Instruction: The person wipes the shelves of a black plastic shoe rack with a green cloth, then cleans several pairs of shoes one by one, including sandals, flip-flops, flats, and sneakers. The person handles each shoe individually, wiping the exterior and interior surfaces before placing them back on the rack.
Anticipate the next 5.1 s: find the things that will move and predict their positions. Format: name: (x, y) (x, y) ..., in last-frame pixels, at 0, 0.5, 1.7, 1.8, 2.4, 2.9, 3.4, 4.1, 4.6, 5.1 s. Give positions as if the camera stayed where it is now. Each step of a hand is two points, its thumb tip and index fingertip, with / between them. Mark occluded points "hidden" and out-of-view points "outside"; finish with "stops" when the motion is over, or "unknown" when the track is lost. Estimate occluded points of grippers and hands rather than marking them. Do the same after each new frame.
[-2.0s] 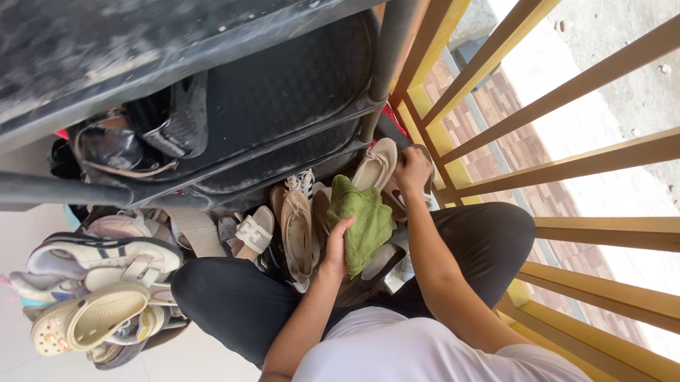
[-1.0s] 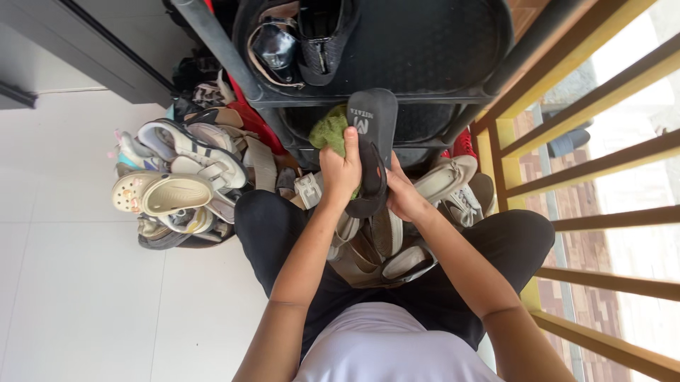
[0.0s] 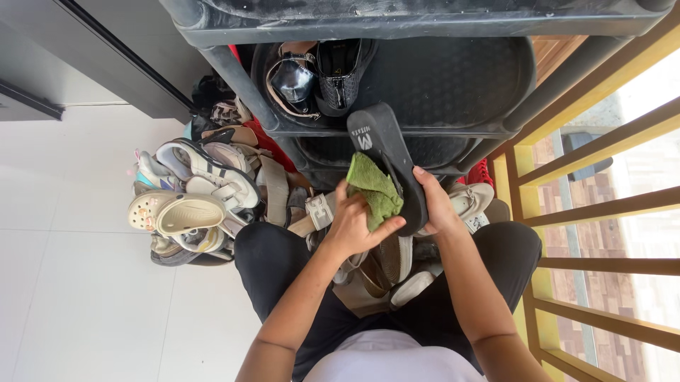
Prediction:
green cloth: (374, 189) (341, 197) (386, 204) (371, 189) (382, 199) (349, 213) (262, 181) (322, 167) (389, 163) (411, 172)
black Mitata flip-flop: (389, 168) (425, 148) (462, 164) (451, 163) (440, 160) (363, 170) (360, 192) (390, 208) (403, 218) (421, 185)
left hand: (397, 218)/(389, 201) (378, 225)/(374, 208) (411, 230)/(410, 214) (403, 212)/(404, 215) (367, 220)/(373, 202) (373, 217)/(381, 195) (268, 192)/(283, 161) (297, 137)/(289, 127) (410, 191)/(409, 160) (401, 193)/(408, 157)
right hand: (418, 168)/(394, 169) (448, 165)/(405, 155) (458, 203)/(443, 163) (452, 208)/(446, 167) (463, 190)/(425, 160) (379, 216)/(378, 184) (376, 220)/(372, 187) (411, 223)/(386, 192) (420, 200)/(388, 202) (441, 187)/(413, 177)

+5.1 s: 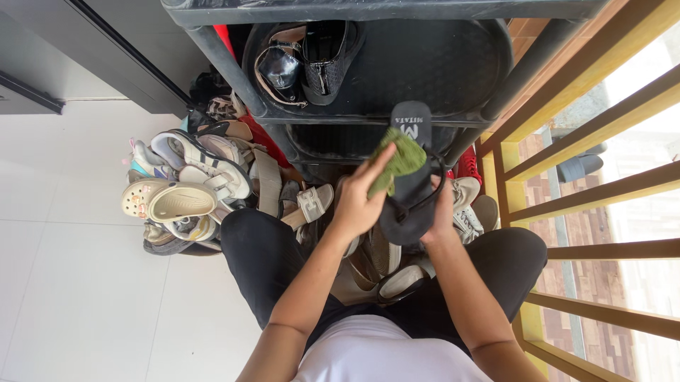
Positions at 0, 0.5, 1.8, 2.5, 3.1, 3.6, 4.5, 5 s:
green cloth: (397, 160) (399, 240) (388, 208) (352, 226) (399, 236) (392, 172) (444, 201) (336, 202)
black Mitata flip-flop: (411, 175) (453, 150) (434, 147) (448, 153) (420, 158) (397, 154) (450, 148) (445, 159)
left hand: (389, 181)/(394, 144) (391, 227)/(396, 203) (395, 222)/(399, 191) (346, 214)/(355, 189) (378, 250)/(396, 221) (368, 204)/(366, 174) (421, 220)/(440, 199) (311, 198)/(322, 185)
right hand: (430, 176)/(403, 167) (486, 166)/(440, 145) (430, 193)/(440, 168) (464, 179)/(443, 147) (443, 185)/(427, 155) (424, 171)/(399, 154) (457, 170)/(432, 150) (426, 180)/(446, 139)

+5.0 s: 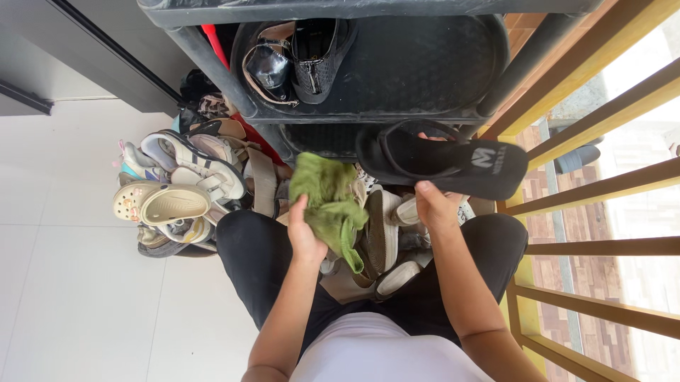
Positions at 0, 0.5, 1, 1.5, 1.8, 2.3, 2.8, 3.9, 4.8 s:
green cloth: (330, 204) (350, 168) (311, 171) (295, 158) (341, 158) (348, 156) (349, 165) (361, 173) (352, 167)
black Mitata flip-flop: (439, 159) (399, 194) (361, 195) (341, 181) (364, 120) (351, 61) stops
beige ballet flat: (414, 209) (414, 209) (414, 209) (414, 209) (414, 209) (414, 209) (414, 209) (405, 189) (361, 160)
left hand: (305, 199)/(315, 186) (342, 181)/(346, 164) (306, 151)/(301, 136) (280, 145)/(287, 131) (330, 145)/(330, 129) (331, 139)/(339, 132) (329, 144)/(338, 136) (355, 175)/(352, 159) (364, 182)/(362, 153)
right hand: (419, 181)/(439, 138) (364, 205)/(392, 167) (385, 197)/(369, 180) (382, 197)/(357, 187) (413, 158)/(382, 149) (373, 63)/(393, 51) (378, 72)/(392, 62) (405, 204)/(420, 194) (389, 171)/(390, 137)

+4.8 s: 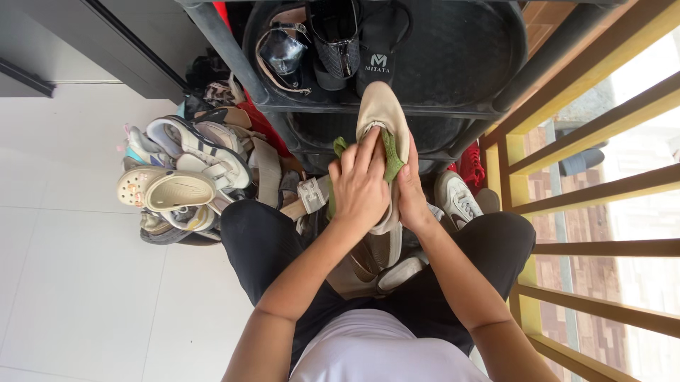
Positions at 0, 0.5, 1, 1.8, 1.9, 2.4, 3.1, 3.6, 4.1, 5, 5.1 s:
green cloth: (370, 157) (354, 202) (372, 122) (303, 130) (283, 131) (386, 176) (392, 160) (339, 163) (392, 162) (361, 185) (361, 196)
beige ballet flat: (382, 149) (373, 159) (384, 167) (369, 167) (371, 166) (413, 136) (442, 124) (423, 147) (430, 151) (435, 162) (429, 161)
left hand: (381, 173)/(380, 143) (341, 171)/(348, 158) (392, 154)/(389, 121) (296, 131)/(291, 105) (273, 124)/(289, 104) (386, 185)/(387, 176) (398, 180)/(387, 166) (325, 157)/(328, 149) (379, 175)/(392, 157) (351, 169)/(358, 170) (338, 174)/(353, 172)
right hand: (408, 162)/(408, 128) (396, 168)/(404, 131) (408, 162)/(381, 165) (398, 161)/(371, 161) (401, 164)/(372, 162) (432, 171)/(421, 138) (419, 163)/(428, 133) (405, 171)/(408, 144) (441, 157)/(418, 143) (466, 170)/(432, 125) (477, 156)/(424, 129)

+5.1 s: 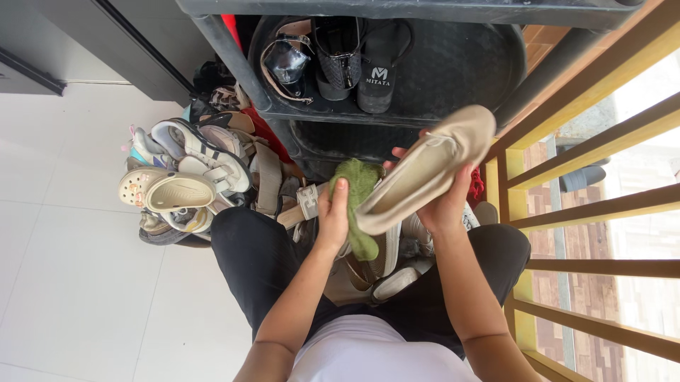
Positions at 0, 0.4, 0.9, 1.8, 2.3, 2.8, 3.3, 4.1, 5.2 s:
green cloth: (358, 202) (392, 137) (371, 221) (390, 205) (327, 175) (349, 177) (349, 177) (392, 202) (371, 191)
beige ballet flat: (427, 170) (394, 192) (426, 165) (430, 163) (396, 199) (398, 195) (384, 197) (387, 176) (395, 172)
left hand: (338, 179)/(353, 178) (381, 170)/(382, 146) (360, 210)/(365, 210) (374, 211)/(384, 186) (308, 152)/(310, 125) (322, 183)/(312, 170) (356, 201)/(349, 189) (379, 208)/(381, 170) (378, 192)/(389, 164)
right hand: (475, 166)/(424, 138) (435, 157)/(398, 143) (472, 156)/(437, 138) (457, 180)/(447, 146) (434, 158)/(389, 157) (426, 153)/(385, 157) (415, 157)/(372, 161) (413, 176)/(384, 174) (419, 186)/(403, 160)

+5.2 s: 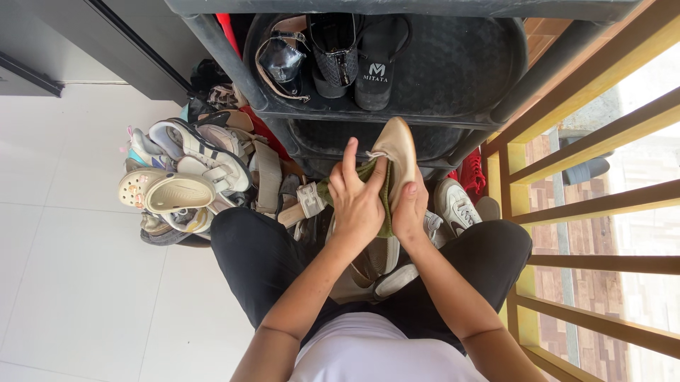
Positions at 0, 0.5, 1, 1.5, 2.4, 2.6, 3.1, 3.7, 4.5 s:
green cloth: (367, 191) (354, 199) (388, 156) (390, 184) (355, 182) (384, 188) (391, 209) (366, 205) (401, 231)
beige ballet flat: (393, 170) (402, 170) (400, 190) (397, 169) (398, 179) (400, 168) (405, 167) (382, 170) (405, 165)
left hand: (377, 190)/(387, 162) (336, 183)/(344, 152) (401, 189)/(410, 166) (376, 194)/(358, 159) (350, 190)/(317, 157) (395, 208)/(360, 174) (393, 224)/(388, 189) (347, 175)/(352, 152) (399, 226)/(386, 185)
right hand: (417, 183)/(401, 157) (441, 164)/(408, 149) (435, 163)/(396, 155) (420, 171)/(399, 153) (432, 183)/(400, 162) (418, 186)/(395, 160) (443, 162)/(401, 157) (397, 189)/(391, 148) (444, 167)/(411, 150)

